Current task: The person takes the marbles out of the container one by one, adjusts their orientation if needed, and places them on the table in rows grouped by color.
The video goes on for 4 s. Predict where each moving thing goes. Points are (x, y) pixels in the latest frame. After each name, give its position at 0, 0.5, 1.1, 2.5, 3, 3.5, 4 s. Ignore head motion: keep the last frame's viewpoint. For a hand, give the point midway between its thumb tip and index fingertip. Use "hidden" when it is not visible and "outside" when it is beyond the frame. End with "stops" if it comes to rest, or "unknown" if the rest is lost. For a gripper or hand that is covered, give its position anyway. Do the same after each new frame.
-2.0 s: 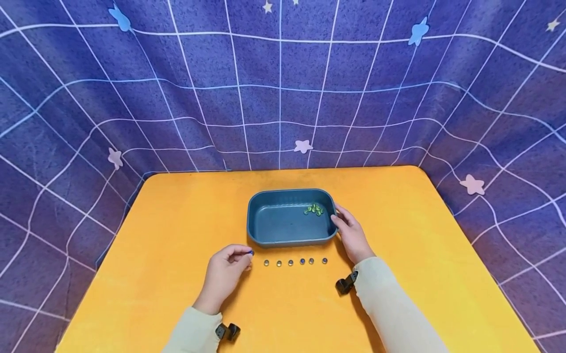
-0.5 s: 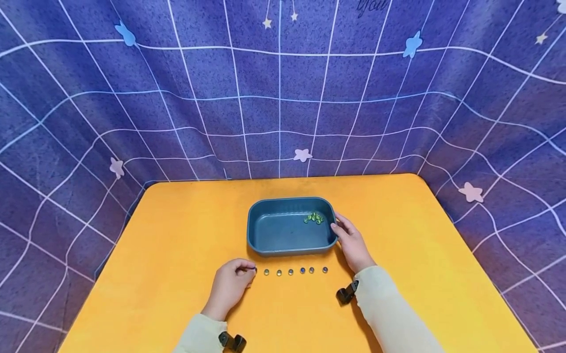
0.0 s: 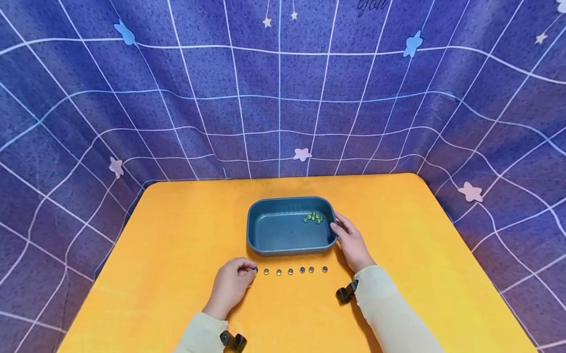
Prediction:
left hand: (250, 269) (250, 268) (250, 267) (308, 208) (309, 214) (309, 217) (308, 221)

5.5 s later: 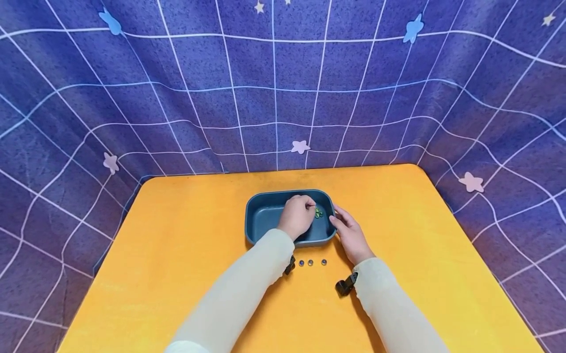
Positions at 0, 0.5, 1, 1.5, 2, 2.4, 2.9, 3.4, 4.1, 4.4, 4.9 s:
yellow glass marble: hidden (323, 212) (323, 233) (323, 259) (328, 276) stops
left hand: (309, 207) (317, 212) (318, 231) (319, 256) (323, 274) (325, 279) (327, 278) (327, 278) (326, 279) (326, 278) (322, 260)

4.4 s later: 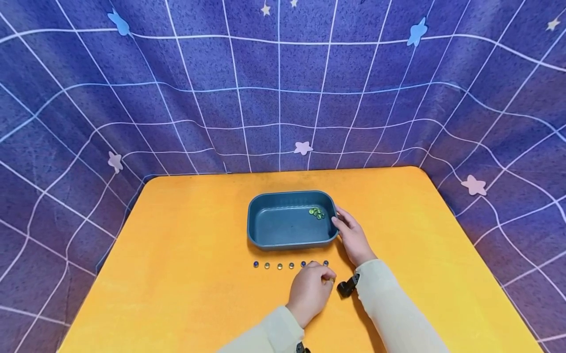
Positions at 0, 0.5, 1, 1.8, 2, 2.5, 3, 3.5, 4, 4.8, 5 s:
left hand: (328, 279) (325, 260) (312, 224) (313, 209) (313, 208) (312, 213) (315, 216) (317, 222) (317, 223) (308, 212) (310, 215)

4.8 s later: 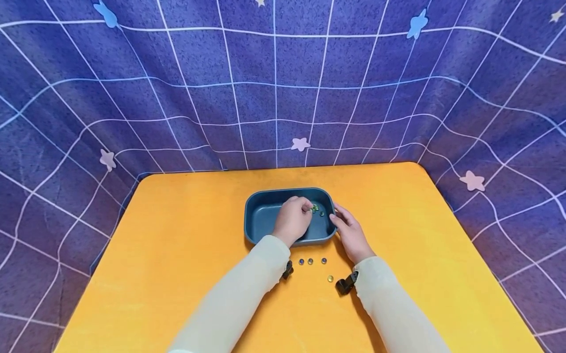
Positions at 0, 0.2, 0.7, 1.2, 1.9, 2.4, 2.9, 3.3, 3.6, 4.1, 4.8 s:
yellow glass marble: (312, 210) (312, 214) (318, 239) (314, 261) (317, 274) stops
left hand: (306, 210) (308, 213) (315, 238) (310, 260) (313, 274) (309, 276) (309, 275) (309, 275) (310, 275) (313, 255) (316, 219)

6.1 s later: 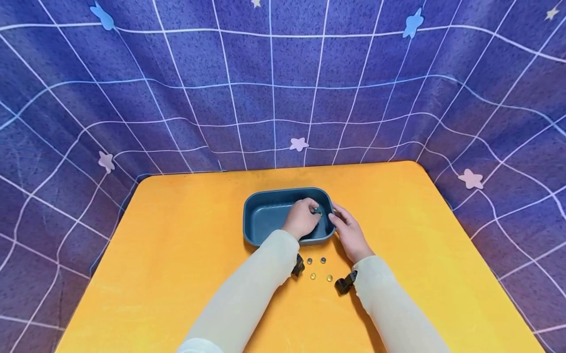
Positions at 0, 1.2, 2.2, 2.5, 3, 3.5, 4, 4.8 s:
yellow glass marble: hidden hidden hidden hidden (321, 210) (319, 196) (314, 211) (295, 244)
left hand: (314, 211) (322, 227) (319, 219) (319, 220) (316, 213) (314, 196) (309, 210) (292, 245)

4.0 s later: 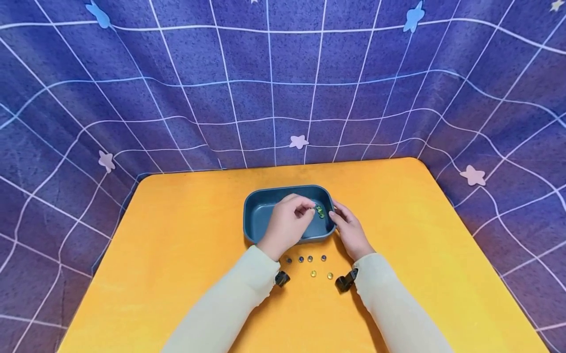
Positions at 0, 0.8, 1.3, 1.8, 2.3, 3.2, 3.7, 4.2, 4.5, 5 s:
yellow glass marble: (314, 209) (295, 242) (304, 266) (305, 274) stops
left hand: (309, 208) (291, 244) (298, 266) (301, 273) (301, 274) (301, 275) (301, 275) (301, 275) (301, 275) (304, 249)

